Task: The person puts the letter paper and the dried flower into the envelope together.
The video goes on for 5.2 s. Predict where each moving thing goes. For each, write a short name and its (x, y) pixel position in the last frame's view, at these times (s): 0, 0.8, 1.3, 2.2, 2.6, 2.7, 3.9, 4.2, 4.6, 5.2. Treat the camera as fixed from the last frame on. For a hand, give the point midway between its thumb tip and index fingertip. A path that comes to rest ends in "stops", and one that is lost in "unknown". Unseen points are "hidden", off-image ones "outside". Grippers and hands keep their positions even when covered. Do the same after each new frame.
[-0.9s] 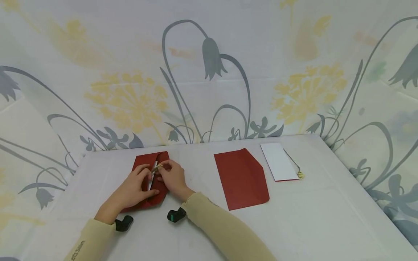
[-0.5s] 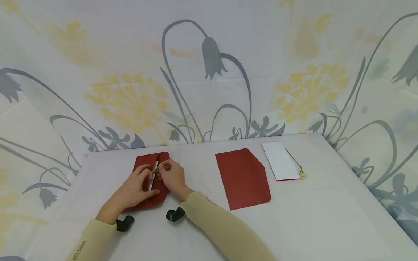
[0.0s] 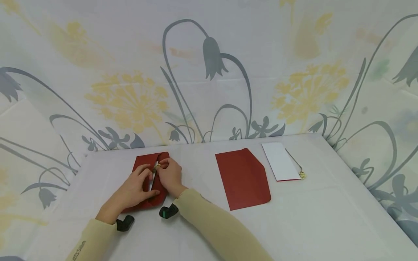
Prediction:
right hand: (160, 165) (163, 162) (163, 164) (160, 168) (164, 169) (164, 170) (171, 183) (184, 185) (206, 185) (242, 177)

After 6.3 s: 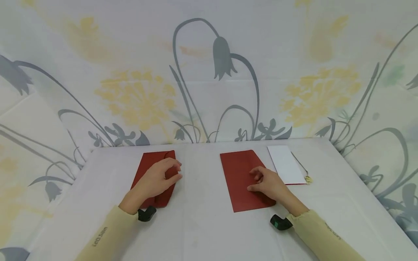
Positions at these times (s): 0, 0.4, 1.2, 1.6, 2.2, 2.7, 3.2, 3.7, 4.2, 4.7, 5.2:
left hand: (183, 174) (201, 177) (233, 185) (232, 184) (232, 181) (232, 182) (232, 182) (232, 180) (232, 180) (236, 181) (248, 179)
right hand: (251, 180) (250, 180) (250, 180) (251, 181) (256, 176) (258, 178) (259, 179) (256, 178) (252, 178) stops

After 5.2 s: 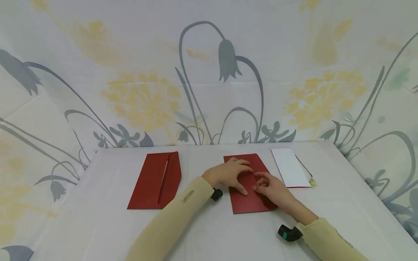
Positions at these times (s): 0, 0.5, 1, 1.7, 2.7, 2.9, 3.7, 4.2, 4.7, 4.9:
right hand: (255, 181) (256, 181) (257, 180) (273, 178) (300, 166) (297, 166) (293, 169) (292, 170) (293, 164) (294, 161)

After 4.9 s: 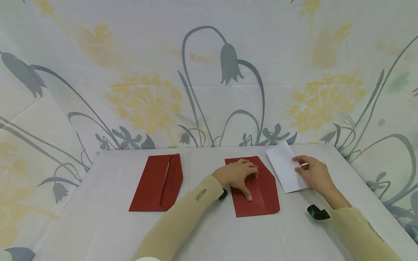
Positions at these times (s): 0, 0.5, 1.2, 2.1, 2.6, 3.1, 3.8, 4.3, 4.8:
white letter paper: (287, 167) (287, 157) (273, 168) (271, 179) (271, 183) (268, 185) stops
right hand: (295, 164) (298, 158) (283, 168) (279, 180) (277, 183) (271, 183) (267, 185) (267, 182) (266, 182)

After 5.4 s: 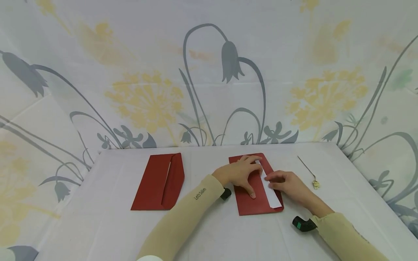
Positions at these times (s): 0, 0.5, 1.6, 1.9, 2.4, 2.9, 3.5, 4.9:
white letter paper: (268, 185) (270, 183) (260, 176) hidden hidden hidden hidden hidden
right hand: (268, 181) (270, 179) (264, 179) (264, 178) (264, 175) (268, 177) (298, 168) (313, 173)

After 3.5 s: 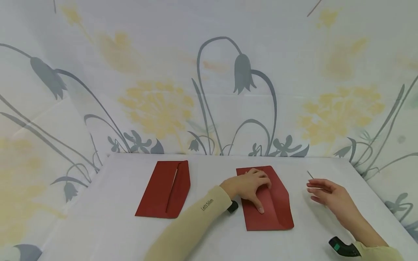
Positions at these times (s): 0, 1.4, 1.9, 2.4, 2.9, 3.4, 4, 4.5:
dried flower with thin stem: (318, 185) (319, 189) (318, 190) (318, 191) (320, 188) (320, 188) (317, 188) (303, 186)
right hand: (309, 184) (324, 191) (323, 194) (324, 195) (324, 191) (324, 191) (318, 192) (301, 189)

